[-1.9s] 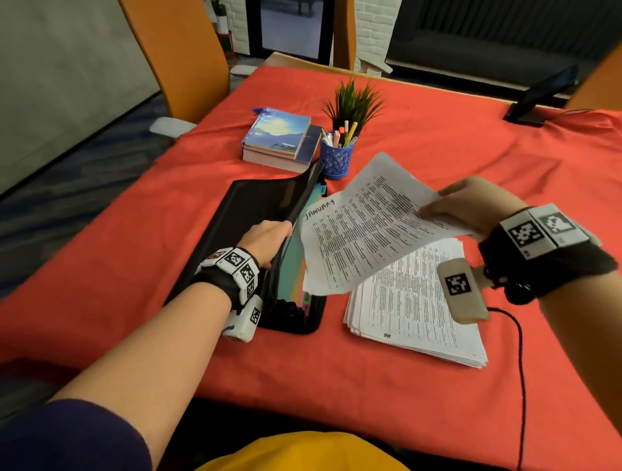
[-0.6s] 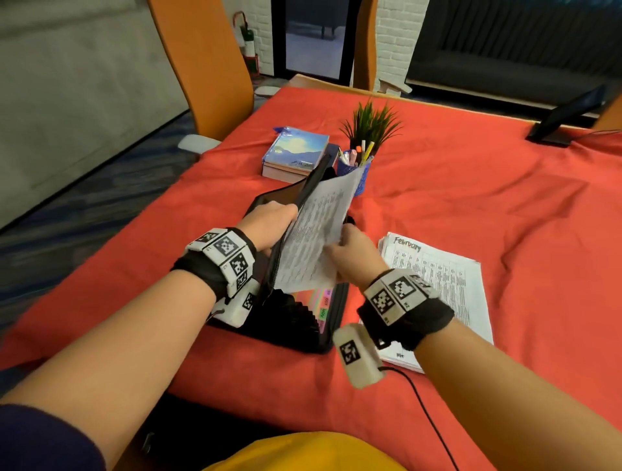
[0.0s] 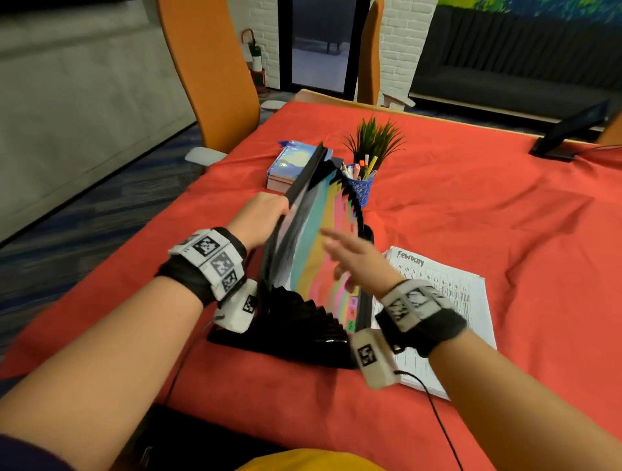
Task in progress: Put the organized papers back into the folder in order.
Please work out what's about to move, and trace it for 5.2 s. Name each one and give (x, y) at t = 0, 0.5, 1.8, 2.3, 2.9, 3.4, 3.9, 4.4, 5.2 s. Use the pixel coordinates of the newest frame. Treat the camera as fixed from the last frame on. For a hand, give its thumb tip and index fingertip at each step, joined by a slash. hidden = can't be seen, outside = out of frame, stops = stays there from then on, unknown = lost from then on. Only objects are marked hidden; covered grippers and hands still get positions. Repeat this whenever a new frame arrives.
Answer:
black accordion folder: (311, 262) (320, 249) (319, 255) (314, 261) (312, 274) (304, 261) (306, 247) (297, 238) (310, 243)
February printed sheet: (439, 306) (439, 306) (499, 369) (497, 208) (362, 191) (300, 222) (288, 204) hidden hidden
March printed sheets: hidden hidden hidden (423, 356) (423, 356) (423, 356) (423, 356) (423, 356) (447, 346)
left hand: (292, 207)/(286, 230) (290, 185)/(296, 190) (279, 218)/(288, 214) (287, 221)/(298, 212) (287, 224)/(299, 219) (282, 215)/(291, 208) (256, 206)/(269, 187) (283, 206)/(241, 202) (263, 212)/(284, 177)
right hand: (325, 241)/(318, 231) (447, 354)/(484, 358) (532, 371)/(528, 368) (555, 210)/(561, 188) (426, 146)/(437, 144) (307, 232)/(321, 248) (310, 203)/(315, 203) (458, 317)/(483, 324) (522, 367)/(519, 364)

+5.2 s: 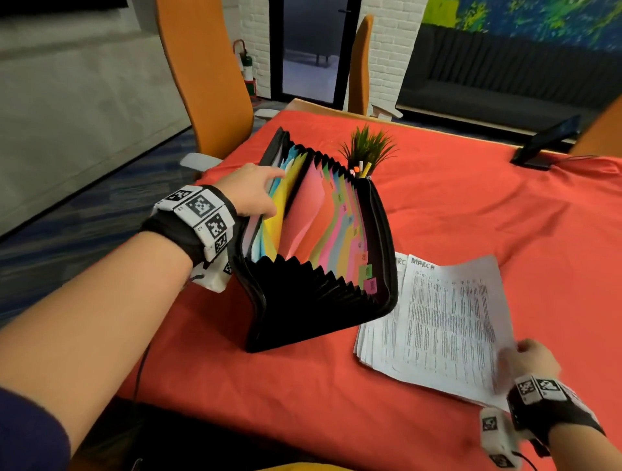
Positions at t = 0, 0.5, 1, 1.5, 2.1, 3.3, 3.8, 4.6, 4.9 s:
black accordion folder: (313, 243) (317, 244) (311, 243) (315, 244) (302, 242) (302, 242) (319, 243) (318, 255) (314, 252)
March printed sheets: (452, 328) (452, 347) (460, 351) (470, 347) (479, 344) (500, 329) (536, 164) (343, 175) (298, 215)
left hand: (269, 213)/(288, 180) (285, 215)/(284, 212) (274, 216)/(278, 213) (278, 215)/(282, 211) (267, 214)/(271, 210) (269, 214)/(271, 211) (278, 213)/(283, 212) (279, 210)/(280, 204) (279, 210)/(282, 207)
right hand: (512, 361)/(509, 358) (466, 359)/(470, 359) (456, 355)/(462, 356) (456, 351)/(465, 349) (452, 357)/(469, 346) (484, 344)/(487, 345) (574, 180)/(569, 166) (394, 164)/(395, 169) (306, 223)/(318, 234)

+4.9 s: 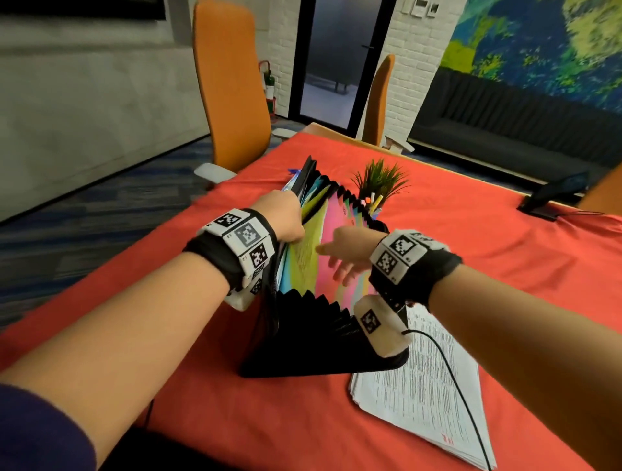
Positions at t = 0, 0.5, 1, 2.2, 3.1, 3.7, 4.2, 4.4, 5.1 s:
black accordion folder: (321, 282) (316, 266) (317, 269) (317, 265) (331, 286) (319, 276) (306, 265) (310, 265) (302, 264)
April printed sheet: (426, 384) (426, 384) (426, 384) (561, 417) (417, 222) (306, 245) (290, 237) (294, 237) (291, 224)
left hand: (291, 237)/(293, 233) (314, 248)/(264, 233) (276, 235)/(304, 208) (287, 240)/(291, 228) (310, 249)/(301, 237) (298, 241)/(277, 236) (305, 243)/(252, 222) (309, 251)/(261, 223) (293, 253)/(252, 233)
right hand: (317, 252)/(327, 264) (450, 299)/(449, 300) (456, 411)/(480, 406) (512, 418)/(508, 414) (445, 235)/(441, 238) (314, 265)/(324, 277) (471, 359)/(478, 362) (458, 405)/(478, 419) (443, 411)/(473, 423)

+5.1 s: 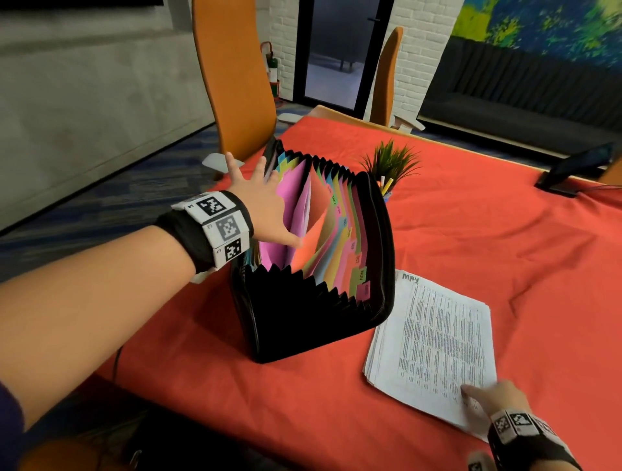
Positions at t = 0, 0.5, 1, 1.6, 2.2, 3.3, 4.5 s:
black accordion folder: (313, 253) (322, 256) (325, 256) (327, 257) (314, 254) stops
May printed sheets: (434, 348) (468, 352) (443, 352) (444, 351) (447, 363) (441, 371) (448, 373)
left hand: (304, 242)/(263, 223) (301, 230)/(290, 235) (282, 226)/(289, 223) (284, 226)/(290, 223) (275, 227)/(278, 224) (275, 228)/(280, 221) (282, 229)/(286, 222)
right hand: (457, 390)/(488, 402) (522, 387)/(514, 387) (476, 387)/(474, 389) (459, 388)/(472, 390) (480, 380)/(473, 375) (464, 379)/(473, 372) (473, 371)/(466, 361)

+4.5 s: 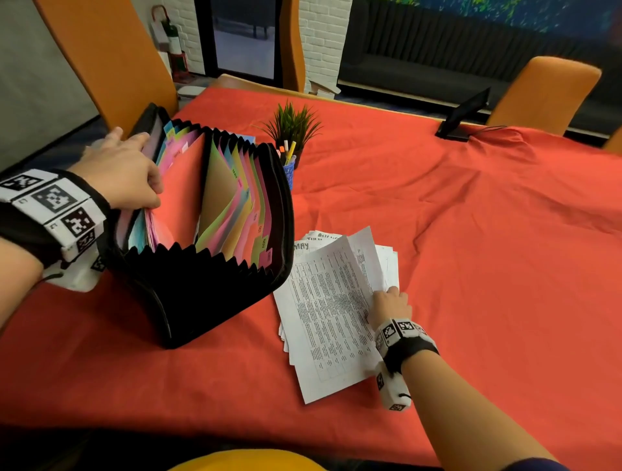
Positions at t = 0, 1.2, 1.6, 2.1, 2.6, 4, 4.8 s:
black accordion folder: (202, 228) (220, 225) (214, 234) (204, 226) (199, 223) stops
May printed sheets: (332, 313) (342, 96) (238, 158) (189, 202) (175, 183) hidden hidden
left hand: (155, 206)/(160, 198) (162, 198)/(172, 194) (157, 197)/(162, 190) (175, 196)/(151, 186) (193, 216)/(136, 206) (148, 205)/(153, 204) (151, 207)/(155, 205)
right hand: (380, 307)/(375, 300) (380, 100)/(381, 96) (277, 153)/(277, 153) (204, 181)/(219, 188) (378, 287)/(390, 286) (380, 322)/(390, 321) (383, 315)/(388, 312)

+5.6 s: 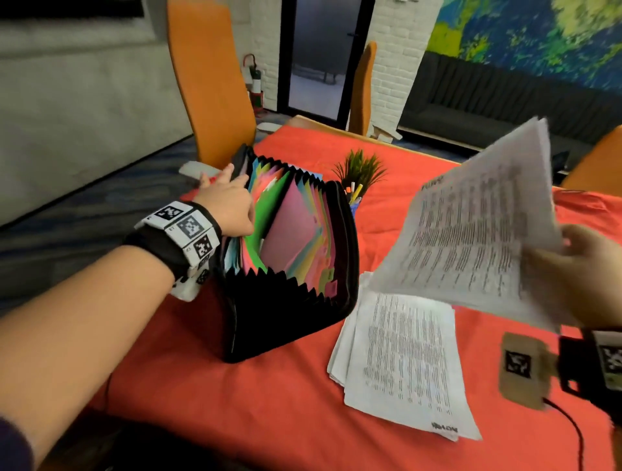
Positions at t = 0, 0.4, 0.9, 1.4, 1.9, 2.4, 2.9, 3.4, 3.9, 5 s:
black accordion folder: (287, 254) (292, 260) (285, 255) (282, 252) (297, 263) (277, 255) (251, 252) (269, 251) (268, 250) (321, 266)
June printed sheets: (476, 228) (322, 172) (262, 218) (255, 219) (278, 244) (262, 217) (230, 212) hidden hidden hidden
July printed sheet: (408, 361) (408, 361) (408, 361) (408, 361) (408, 361) (408, 361) (408, 361) (408, 361) (422, 351) (416, 162)
left hand: (248, 229)/(252, 229) (256, 231)/(259, 224) (250, 228)/(252, 221) (289, 239)/(242, 224) (271, 257)/(314, 232) (273, 251)/(218, 253) (250, 249)/(194, 254) (232, 234)/(253, 186) (232, 221)/(255, 201) (292, 238)/(281, 232)
right hand: (514, 254)/(525, 246) (385, 192)/(385, 189) (271, 231)/(292, 238) (406, 275)/(405, 280) (440, 386)/(449, 382) (445, 386)/(450, 382) (412, 367)/(445, 385) (429, 388)/(454, 387) (473, 379)/(472, 385) (464, 172)/(465, 171)

